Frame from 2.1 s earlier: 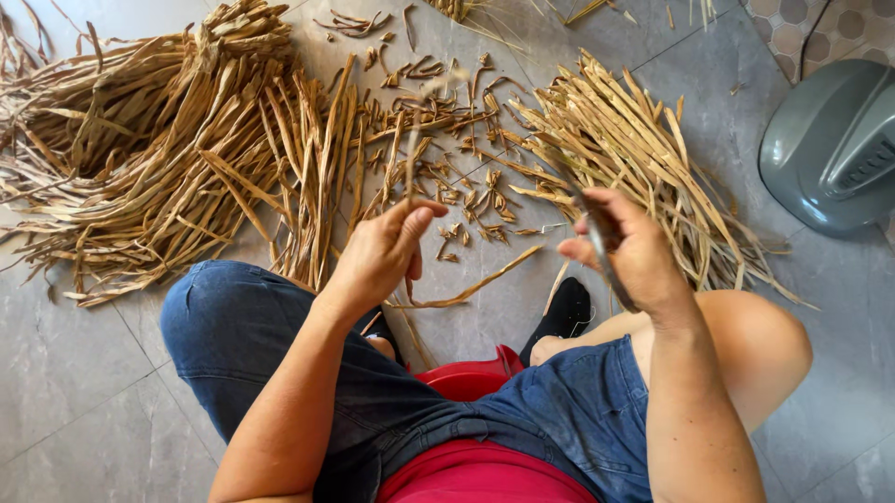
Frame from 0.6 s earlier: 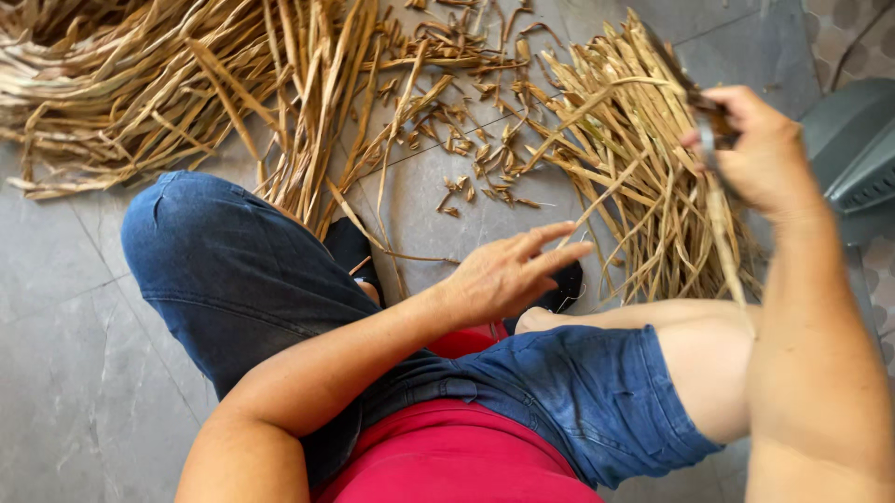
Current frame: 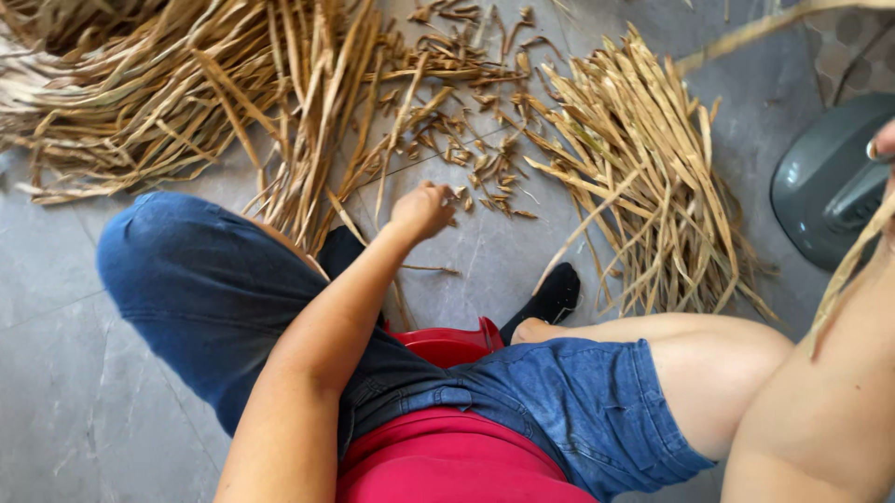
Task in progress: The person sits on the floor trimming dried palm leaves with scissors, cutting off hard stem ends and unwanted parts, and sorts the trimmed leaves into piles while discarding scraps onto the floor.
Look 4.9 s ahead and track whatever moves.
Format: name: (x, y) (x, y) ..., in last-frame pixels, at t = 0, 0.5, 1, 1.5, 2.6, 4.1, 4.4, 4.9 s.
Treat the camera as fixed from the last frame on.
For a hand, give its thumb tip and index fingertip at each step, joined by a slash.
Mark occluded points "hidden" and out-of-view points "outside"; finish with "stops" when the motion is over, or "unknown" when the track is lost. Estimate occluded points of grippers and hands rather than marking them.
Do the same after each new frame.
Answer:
dark metal scissors: (781, 192) (800, 241) (772, 158) (706, 89) (544, 152) (525, 175) (514, 171) (517, 186)
long tan dried leaf: (874, 224) (704, 278) hidden hidden hidden hidden hidden hidden
slender tan dried leaf: (399, 123) (399, 123) (405, 121) (454, 170) (553, 212) (475, 219) stops
left hand: (455, 210)/(453, 193) (423, 177)/(412, 153) (420, 148)/(410, 124) (481, 108)/(480, 96) (502, 207)/(518, 189) (479, 135)/(494, 134) (474, 132)/(486, 137) (483, 136)/(488, 145)
right hand: (851, 131)/(860, 91) (769, 248)/(781, 225) (740, 193)/(764, 150) (651, 116)/(689, 73) (524, 177)/(540, 139) (482, 217)/(527, 150) (469, 217)/(515, 149) (477, 207)/(505, 172)

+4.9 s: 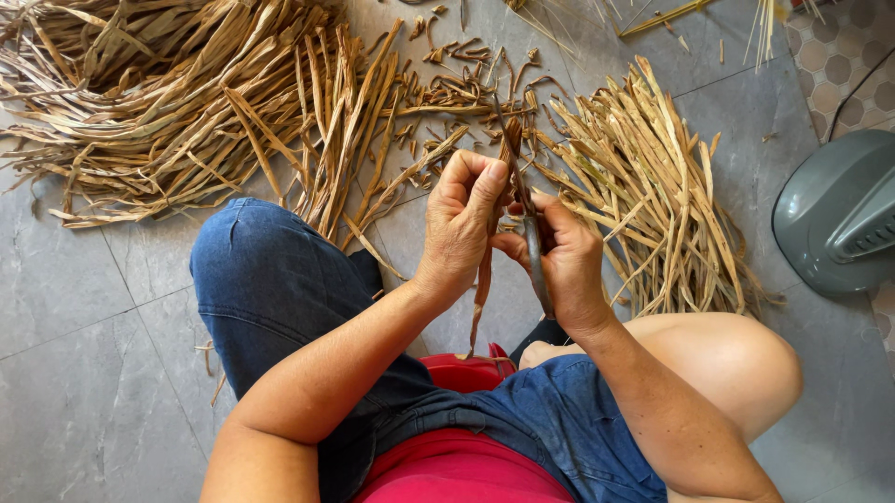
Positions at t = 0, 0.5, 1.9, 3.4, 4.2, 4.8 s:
dark metal scissors: (529, 217) (561, 212) (600, 194) (724, 219) (690, 174) (651, 158)
slender tan dried leaf: (488, 251) (519, 232) (482, 187) (732, 263) hidden hidden
left hand: (497, 171)/(501, 179) (516, 180)/(523, 177) (476, 211)/(485, 218) (501, 302)/(512, 286) (372, 201)/(363, 194) (397, 179)/(384, 180)
right hand: (490, 236)/(516, 204) (530, 201)/(545, 182) (576, 213)/(586, 169) (723, 232)/(721, 211) (685, 206)/(710, 162) (648, 193)/(664, 143)

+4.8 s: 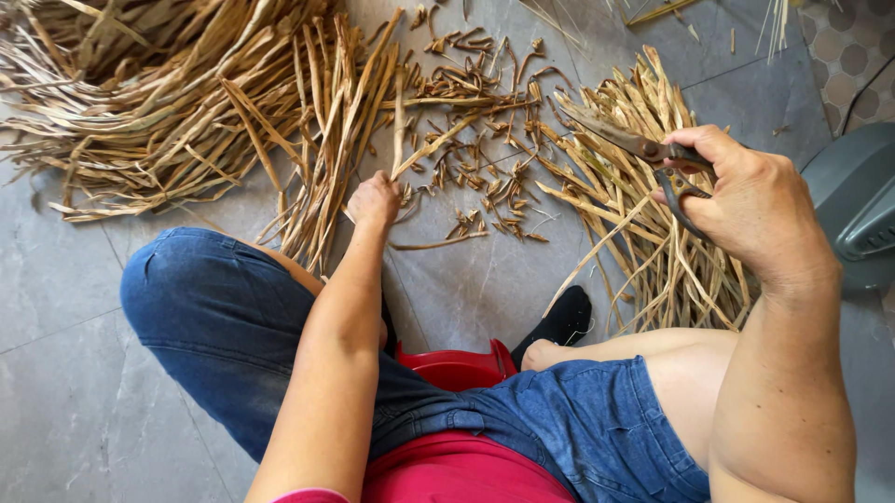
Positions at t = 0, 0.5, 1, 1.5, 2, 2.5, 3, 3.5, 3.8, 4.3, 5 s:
dark metal scissors: (657, 154) (628, 103) (624, 89) (530, 164) (620, 158) (591, 173) (529, 186) (524, 197) (543, 179) (684, 151) (557, 218)
tapered brown dried leaf: (399, 170) (471, 108) (534, 155) (494, 225) (513, 255) (522, 255) (500, 240) (502, 233) (496, 234) (542, 178) (420, 208)
long crooked dried leaf: (397, 147) (452, 95) (424, 148) (380, 171) stops
left hand: (398, 172)/(385, 173) (442, 142)/(445, 134) (454, 191)/(425, 155) (498, 156)/(515, 137) (514, 206)/(523, 194) (528, 214)/(528, 202) (487, 171)/(486, 169) (490, 172)/(481, 171) (486, 167)/(478, 165) (502, 176)/(536, 203) (428, 146)/(439, 145)
right hand: (654, 189)/(672, 138) (590, 127)/(605, 101) (560, 122)/(590, 103) (505, 211)/(523, 167) (556, 204)/(587, 150) (535, 208)/(572, 154) (495, 246)/(534, 169) (489, 237)/(515, 186) (501, 220)/(519, 186) (580, 192)/(602, 157) (531, 255)/(528, 192)

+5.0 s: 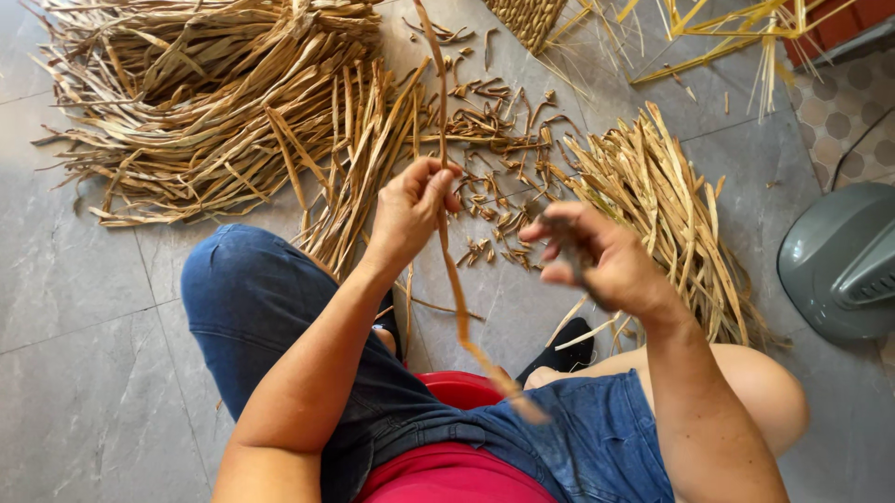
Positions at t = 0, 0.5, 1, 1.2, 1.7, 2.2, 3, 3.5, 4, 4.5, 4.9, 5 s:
dark metal scissors: (566, 245) (584, 188) (575, 206) (586, 200) (721, 226) (659, 222) (561, 220) (525, 243) (572, 218) (548, 218) (541, 211) (540, 211)
tapered brown dried leaf: (443, 224) (487, 209) (547, 268) (571, 282) (692, 219) hidden hidden hidden hidden hidden hidden hidden
long crooked dried leaf: (415, 147) (415, 147) (415, 147) (415, 147) (415, 147) (426, 197) (522, 299) (507, 236) (483, 254) (469, 271) (486, 273) (482, 276)
left hand: (449, 174)/(459, 174) (481, 228)/(476, 227) (527, 250)/(539, 233) (567, 304)/(593, 285) (475, 262)/(473, 247) (430, 247)/(426, 234) (544, 304)/(557, 298) (442, 89)/(452, 64) (472, 152)/(494, 139) (512, 193)/(505, 168) (509, 188)/(509, 180) (507, 189)/(509, 184)
right hand: (541, 277)/(539, 219) (561, 211)/(570, 174) (564, 206)/(552, 209) (566, 227)/(567, 209) (718, 230)/(725, 208) (658, 245)/(668, 209) (543, 235)/(553, 214) (516, 271)/(527, 241) (533, 258)/(558, 201) (514, 255)/(540, 210) (505, 258)/(543, 198) (503, 259)/(543, 197)

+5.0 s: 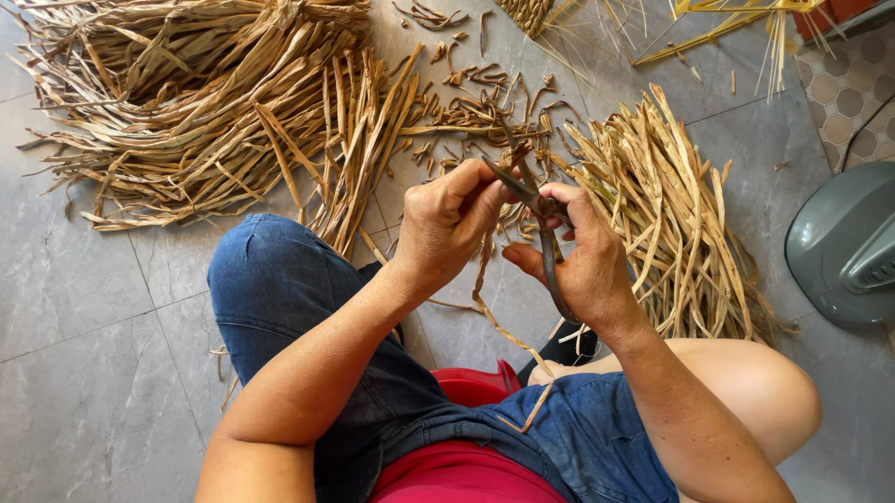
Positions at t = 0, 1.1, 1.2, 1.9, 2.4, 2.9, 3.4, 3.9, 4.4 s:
dark metal scissors: (540, 207) (532, 192) (560, 192) (476, 291) (540, 215) (549, 190) (527, 190) (689, 162) (800, 171)
long crooked dried leaf: (478, 291) (505, 300) (531, 258) (412, 206) (400, 215) (455, 192) (521, 283) (664, 144) hidden
left hand: (505, 185)/(507, 180) (527, 234)/(543, 214) (534, 277)/(553, 259) (390, 108)/(419, 97) (412, 149)/(440, 154) (465, 195)/(467, 197) (552, 283)/(573, 255) (525, 263)/(533, 250) (463, 254)/(466, 242)
right hand: (503, 257)/(543, 192) (529, 217)/(507, 214) (534, 205)/(522, 199) (473, 311)/(469, 281) (516, 254)/(530, 200) (523, 205)/(530, 189) (524, 207)/(514, 202) (689, 168)/(688, 147) (761, 203)/(805, 177)

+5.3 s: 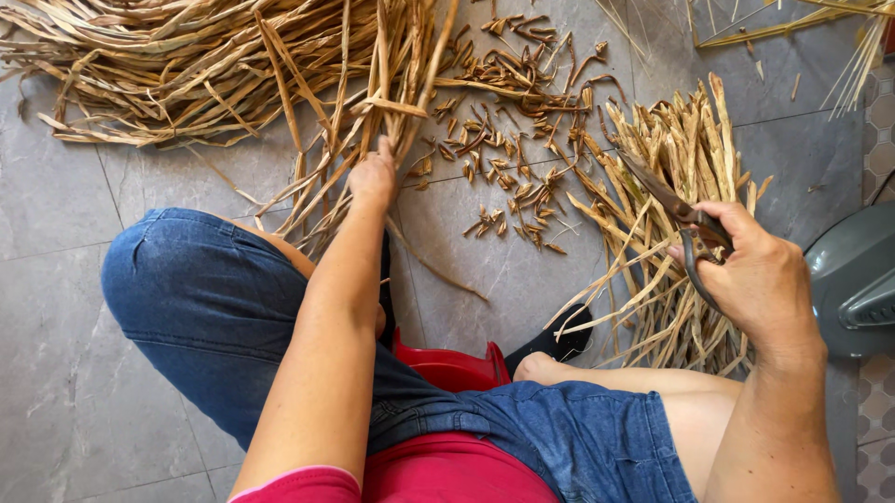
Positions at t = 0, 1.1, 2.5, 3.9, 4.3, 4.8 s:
dark metal scissors: (688, 217) (595, 179) (546, 232) (604, 204) (554, 217) (593, 246)
broad brown dried leaf: (380, 147) (550, 194) (465, 203) (502, 228) (515, 229) (553, 225)
thin brown dried leaf: (399, 147) (590, 161) (500, 149) (529, 200) (504, 266) (506, 251)
left hand: (391, 156)/(380, 119) (530, 285)/(539, 232) (508, 140)/(515, 127) (548, 186)/(540, 181) (549, 179)/(541, 165) (540, 225)/(555, 187)
right hand: (672, 248)/(703, 208) (549, 211)/(572, 185) (534, 276)/(544, 217) (551, 226)/(578, 197) (506, 244)/(536, 209) (539, 252)/(573, 225)

